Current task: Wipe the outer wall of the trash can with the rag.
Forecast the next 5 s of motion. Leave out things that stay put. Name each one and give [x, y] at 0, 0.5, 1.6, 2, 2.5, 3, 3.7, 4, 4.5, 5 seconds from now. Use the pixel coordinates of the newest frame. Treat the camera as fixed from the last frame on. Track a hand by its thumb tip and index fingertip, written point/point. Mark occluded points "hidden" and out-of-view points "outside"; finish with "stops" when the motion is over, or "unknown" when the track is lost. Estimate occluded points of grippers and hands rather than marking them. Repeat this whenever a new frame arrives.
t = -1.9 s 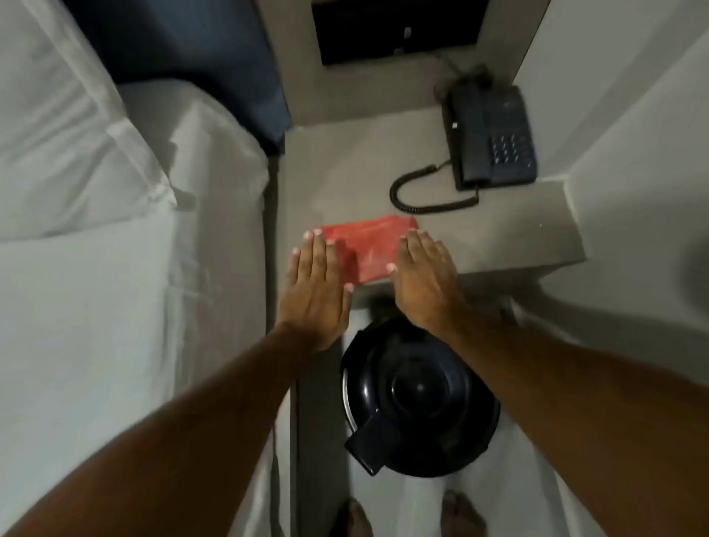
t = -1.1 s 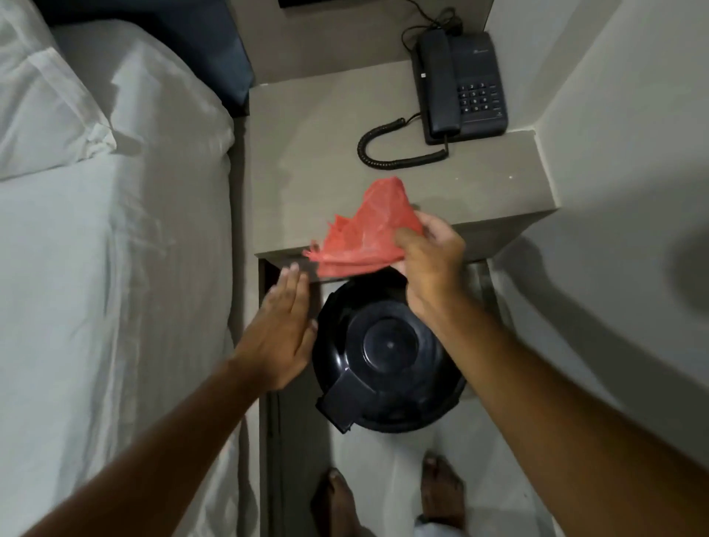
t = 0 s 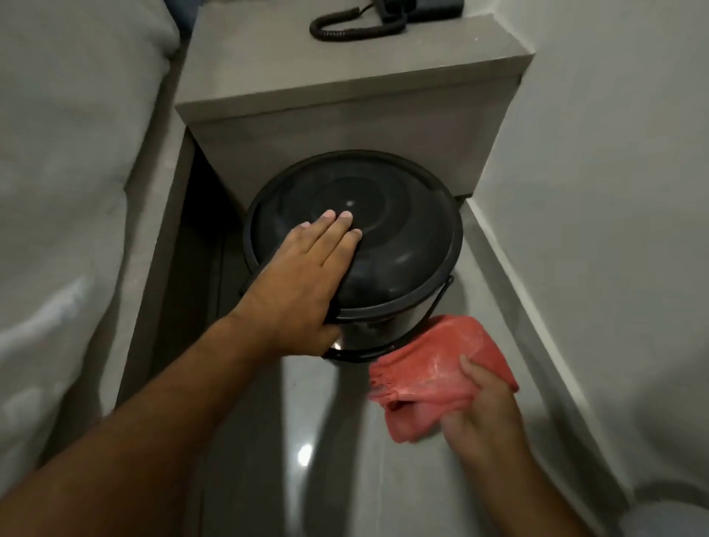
red rag: [441, 374] [448, 398] [418, 241] [379, 231] [396, 304] [428, 279] [464, 325] [472, 333] [477, 349] [447, 351]
black pedal trash can: [354, 249] [364, 273] [330, 276] [337, 274] [340, 268] [334, 285] [366, 294] [372, 274] [370, 253] [382, 251]
left hand: [346, 322]/[350, 235] [348, 291]/[358, 200] [279, 213]/[300, 179] [322, 211]/[324, 180] [312, 209]/[314, 178] [250, 242]/[280, 184] [307, 313]/[354, 219] [292, 323]/[355, 257] [437, 294]/[419, 207] [441, 329]/[449, 222]
right hand: [447, 357]/[444, 353] [462, 369]/[456, 362] [375, 234]/[408, 188] [307, 275]/[300, 216] [342, 334]/[343, 289] [417, 272]/[418, 263] [457, 300]/[432, 287] [483, 296]/[445, 278] [511, 325]/[456, 321] [473, 322]/[418, 313]

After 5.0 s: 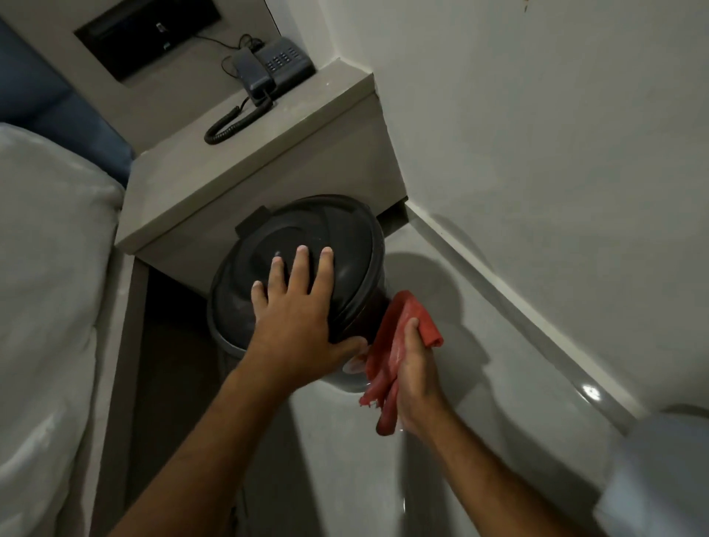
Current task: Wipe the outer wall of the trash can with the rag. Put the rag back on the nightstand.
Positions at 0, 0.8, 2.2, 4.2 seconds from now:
red rag: [397, 352] [379, 289] [342, 351] [329, 144]
black pedal trash can: [301, 288] [297, 319] [318, 294] [298, 286]
left hand: [367, 336]/[329, 243] [225, 344]/[219, 261] [269, 307]/[267, 236] [253, 204]/[288, 236]
right hand: [408, 315]/[375, 326] [352, 256]/[340, 287] [283, 380]/[297, 330] [394, 105]/[346, 90]

